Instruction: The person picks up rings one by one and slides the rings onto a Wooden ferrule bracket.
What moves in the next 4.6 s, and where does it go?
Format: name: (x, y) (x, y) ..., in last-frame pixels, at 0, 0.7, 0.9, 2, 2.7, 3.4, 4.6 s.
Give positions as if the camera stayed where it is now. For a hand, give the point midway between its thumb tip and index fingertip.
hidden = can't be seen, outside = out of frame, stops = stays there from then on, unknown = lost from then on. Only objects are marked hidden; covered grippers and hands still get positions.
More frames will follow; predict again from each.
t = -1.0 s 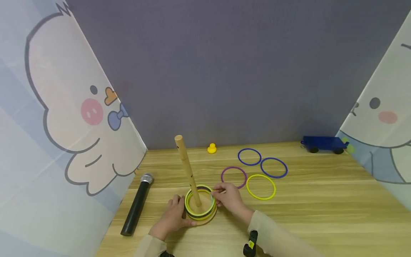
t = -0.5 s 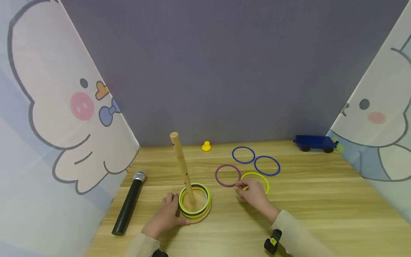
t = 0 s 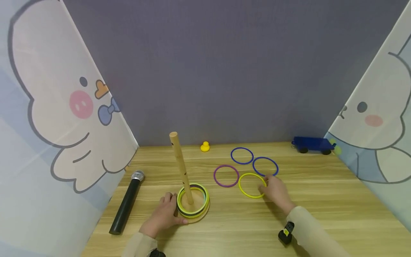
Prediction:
yellow plastic ring: (252, 186) (255, 192) (254, 194) (228, 199) (204, 185) (183, 156) (192, 190)
right hand: (264, 188) (271, 194) (271, 196) (241, 194) (219, 176) (204, 147) (205, 185)

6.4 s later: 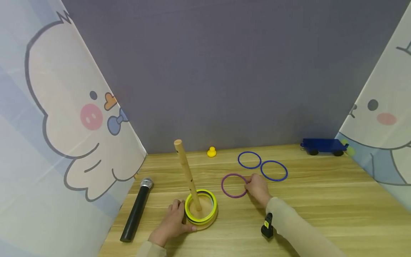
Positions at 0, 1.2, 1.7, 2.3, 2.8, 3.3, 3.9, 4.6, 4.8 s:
purple plastic ring: (234, 186) (233, 196) (217, 202) (208, 183) (191, 159) (193, 170) (198, 202) (202, 203) (202, 203)
right hand: (249, 190) (246, 193) (230, 195) (223, 175) (211, 151) (208, 164) (209, 198) (242, 185) (265, 177)

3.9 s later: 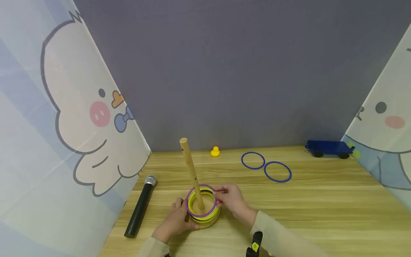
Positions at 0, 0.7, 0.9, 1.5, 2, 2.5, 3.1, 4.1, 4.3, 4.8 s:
blue plastic ring: (277, 171) (277, 171) (277, 171) (278, 172) (276, 181) (266, 189) (240, 200) (202, 174) (196, 162) (197, 163)
right hand: (212, 196) (245, 184) (268, 178) (292, 180) (293, 185) (282, 191) (252, 193) (218, 163) (214, 152) (213, 157)

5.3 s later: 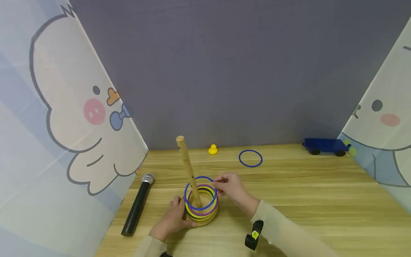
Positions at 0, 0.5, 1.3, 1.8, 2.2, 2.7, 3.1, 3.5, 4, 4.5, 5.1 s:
blue plastic ring: (250, 158) (250, 158) (250, 158) (251, 163) (248, 171) (250, 188) (247, 193) (240, 200) (229, 200) (216, 195) (202, 176)
right hand: (212, 187) (213, 195) (251, 171) (255, 175) (260, 182) (264, 188) (261, 193) (254, 199) (244, 196) (231, 189) (221, 168)

